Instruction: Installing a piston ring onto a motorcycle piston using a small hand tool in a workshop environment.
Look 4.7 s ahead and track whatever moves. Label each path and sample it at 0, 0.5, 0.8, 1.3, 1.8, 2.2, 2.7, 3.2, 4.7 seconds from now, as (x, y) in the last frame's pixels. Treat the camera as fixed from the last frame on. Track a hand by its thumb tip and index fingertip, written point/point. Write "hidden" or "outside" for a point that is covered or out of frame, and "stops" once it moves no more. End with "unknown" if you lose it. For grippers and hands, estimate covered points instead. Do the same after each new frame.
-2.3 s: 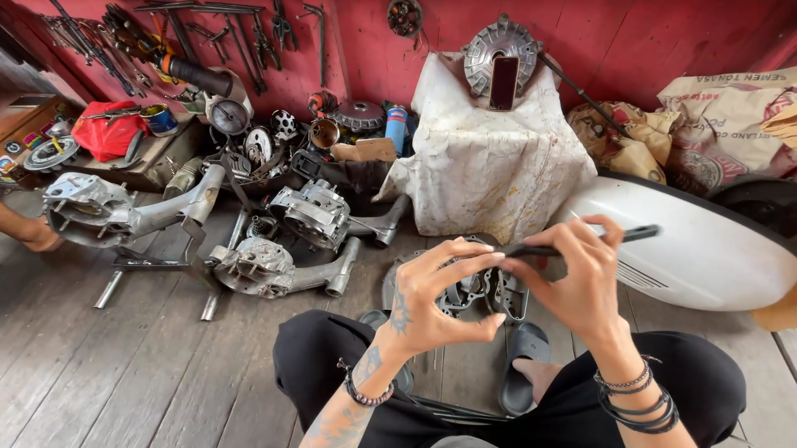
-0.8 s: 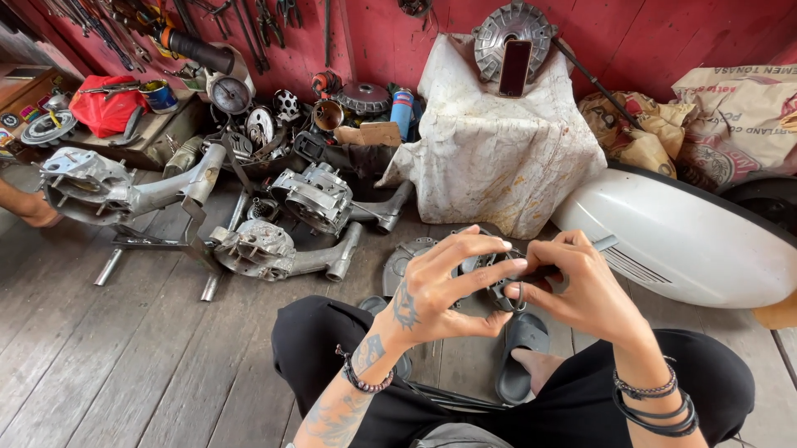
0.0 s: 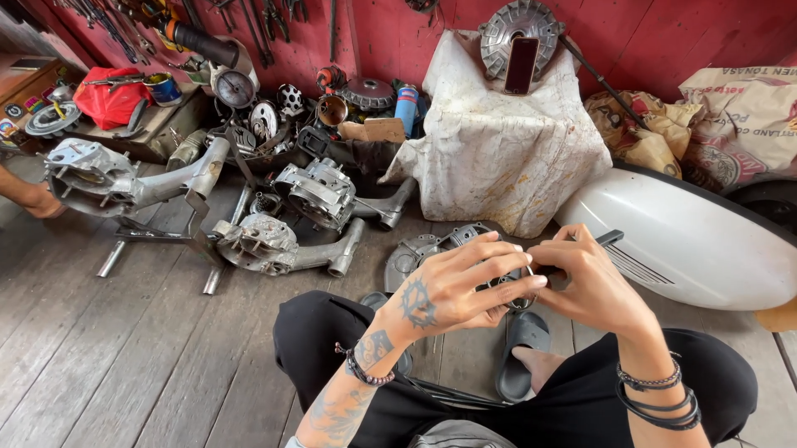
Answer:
small black brush: (575, 255) (557, 265) (593, 239) (576, 260) (551, 288) (567, 250) (537, 262) (534, 266) (522, 260)
thin metal piston ring: (528, 279) (509, 281) (508, 276) (506, 269) (505, 282) (491, 259) (505, 257) (496, 247) (504, 258)
left hand: (512, 289)/(540, 280) (497, 294)/(534, 266) (501, 277)/(512, 226) (496, 278)/(518, 237) (505, 337)/(520, 239) (474, 289)/(510, 226) (517, 286)/(517, 223) (500, 271)/(505, 218) (509, 286)/(510, 226)
right hand: (520, 284)/(540, 285) (536, 272)/(539, 279) (564, 266)/(538, 252) (529, 266)/(524, 282) (514, 289)/(501, 307) (587, 255)/(554, 234) (523, 266)/(527, 253) (512, 262)/(513, 251) (519, 263)/(518, 251)

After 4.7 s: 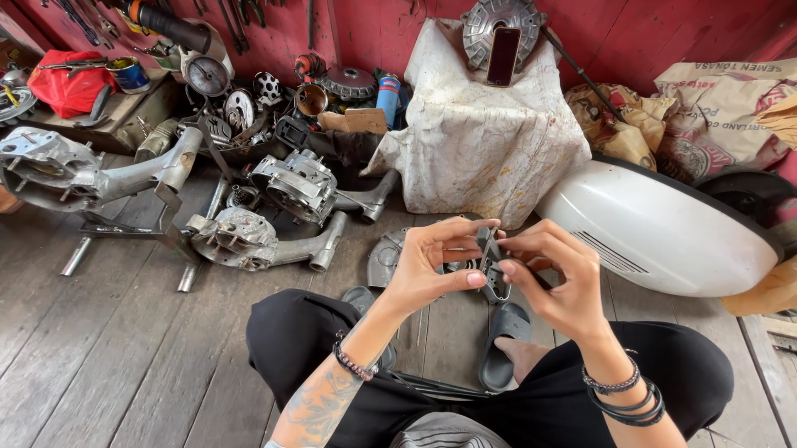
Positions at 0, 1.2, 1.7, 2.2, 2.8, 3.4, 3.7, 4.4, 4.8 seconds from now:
small black brush: (504, 255) (511, 276) (526, 279) (536, 325) (507, 320) (525, 331) (518, 322) (539, 301) (525, 311)
thin metal piston ring: (487, 253) (487, 259) (487, 256) (475, 256) (467, 259) (474, 262) (481, 264) stops
left hand: (492, 281)/(492, 220) (498, 300)/(493, 223) (496, 295)/(493, 222) (487, 301)/(473, 220) (475, 302)/(455, 232) (484, 302)/(465, 245) (494, 304)/(479, 245) (488, 311)/(480, 250) (495, 302)/(489, 249)
right hand: (502, 258)/(500, 245) (491, 272)/(491, 258) (520, 274)/(514, 262) (516, 293)/(509, 280) (507, 323)/(512, 318) (503, 317)/(508, 304) (504, 309)/(501, 299) (536, 293)/(540, 290) (516, 304)/(515, 296)

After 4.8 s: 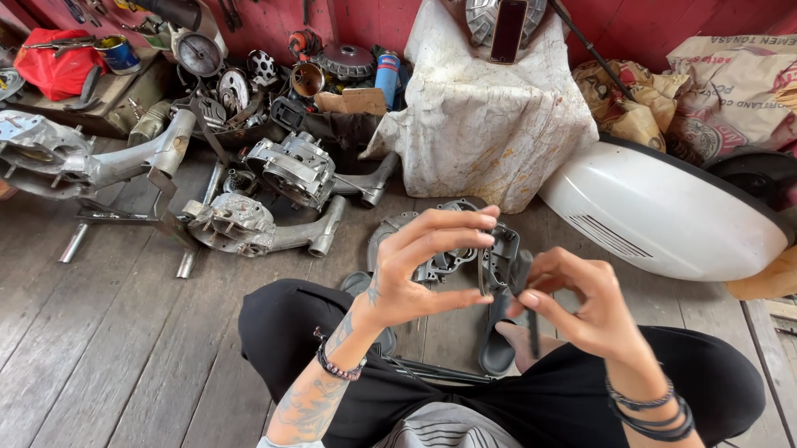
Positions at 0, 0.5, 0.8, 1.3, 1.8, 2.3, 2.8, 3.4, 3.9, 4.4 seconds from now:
small black brush: (528, 302) (518, 313) (518, 307) (508, 330) (522, 305) (515, 314) (535, 265) (565, 255) (616, 238) (592, 252)
thin metal piston ring: (484, 260) (471, 270) (493, 277) (484, 258) (477, 263) (480, 265) (491, 269) (505, 274) (490, 287) (503, 286)
left hand: (497, 296)/(492, 241) (472, 314)/(472, 235) (497, 317)/(494, 250) (491, 299)/(474, 230) (482, 304)/(479, 216) (481, 298)/(487, 224) (491, 310)/(508, 234) (497, 304)/(515, 246) (480, 304)/(500, 204) (491, 310)/(502, 198)
right hand: (519, 295)/(518, 287) (494, 325)/(493, 315) (512, 307)/(513, 290) (487, 329)/(498, 319) (520, 303)/(531, 298) (500, 306)/(502, 293) (517, 271)/(514, 262) (523, 264)/(528, 264) (572, 246)/(582, 247) (554, 265)/(556, 263)

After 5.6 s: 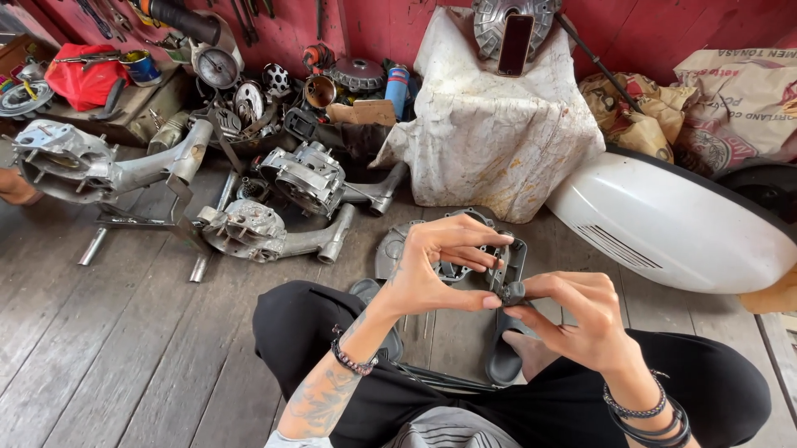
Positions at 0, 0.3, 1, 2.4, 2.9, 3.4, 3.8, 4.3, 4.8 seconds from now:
small black brush: (529, 295) (539, 291) (534, 297) (525, 297) (522, 311) (537, 295) (541, 281) (515, 278) (536, 281)
thin metal piston ring: (501, 270) (508, 280) (510, 284) (514, 283) (508, 276) (501, 276) (505, 277) (503, 271) (501, 270)
left hand: (501, 303)/(509, 239) (507, 320)/(514, 246) (505, 320)/(470, 175) (517, 330)/(518, 244) (515, 319)/(515, 241) (504, 306)/(509, 242) (510, 310)/(513, 245) (502, 306)/(507, 236) (498, 306)/(506, 238)
right hand: (508, 306)/(522, 297) (531, 293)/(537, 287) (523, 309)/(539, 289) (513, 285)/(522, 276) (506, 294)/(513, 293) (519, 304)/(524, 288) (526, 302)/(537, 284) (505, 289)/(516, 273) (518, 285)/(532, 271)

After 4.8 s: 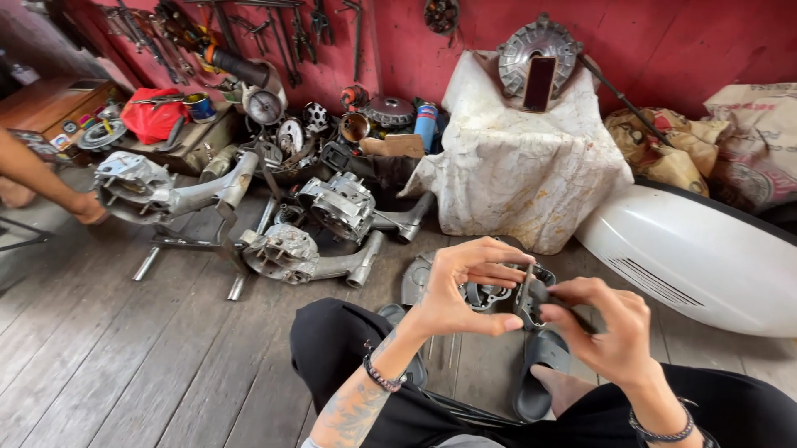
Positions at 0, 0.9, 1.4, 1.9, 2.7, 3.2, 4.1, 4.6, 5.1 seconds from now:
small black brush: (560, 305) (599, 307) (556, 303) (554, 313) (539, 283) (530, 282) (508, 266) (493, 247) (548, 208)
silver motorcycle piston: hidden hidden hidden hidden (493, 255) (493, 255) (491, 250) (475, 225) (526, 174)
left hand: (521, 323)/(528, 260) (523, 328)/(520, 226) (523, 332)/(522, 260) (524, 319)/(530, 266) (432, 291)/(416, 291) (436, 300)/(427, 297) (422, 299)/(422, 291) (485, 260)/(468, 238) (517, 218)/(517, 195)
right hand: (543, 308)/(556, 295) (582, 306)/(594, 291) (538, 298)/(535, 289) (541, 318)/(539, 308) (524, 286)/(525, 293) (515, 284)/(517, 291) (499, 264)/(499, 269) (488, 247)/(490, 250) (560, 209)/(525, 208)

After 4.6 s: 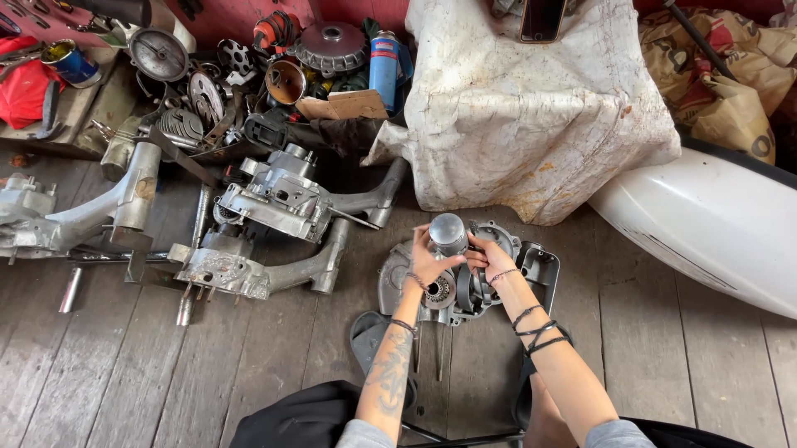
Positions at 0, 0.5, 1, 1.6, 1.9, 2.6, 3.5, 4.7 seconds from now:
small black brush: (474, 236) (551, 237) (652, 252) (549, 287) (612, 301) (552, 262) (596, 329) (611, 336)
silver motorcycle piston: (447, 235) (521, 270) (697, 421) (502, 318) (505, 341) (499, 338) (484, 299) (508, 333)
left hand: (465, 260)/(442, 226) (504, 252)/(504, 229) (561, 331)/(520, 253) (453, 258)/(491, 252) (458, 270)/(478, 285) (439, 248)/(514, 240) (462, 262)/(442, 237) (484, 289)/(458, 264)
right hand: (468, 237)/(471, 240) (572, 253)/(517, 226) (654, 361)/(562, 244) (579, 292)/(561, 286) (539, 305)/(553, 298) (568, 269)/(559, 263) (508, 331)/(521, 317) (515, 329)/(532, 318)

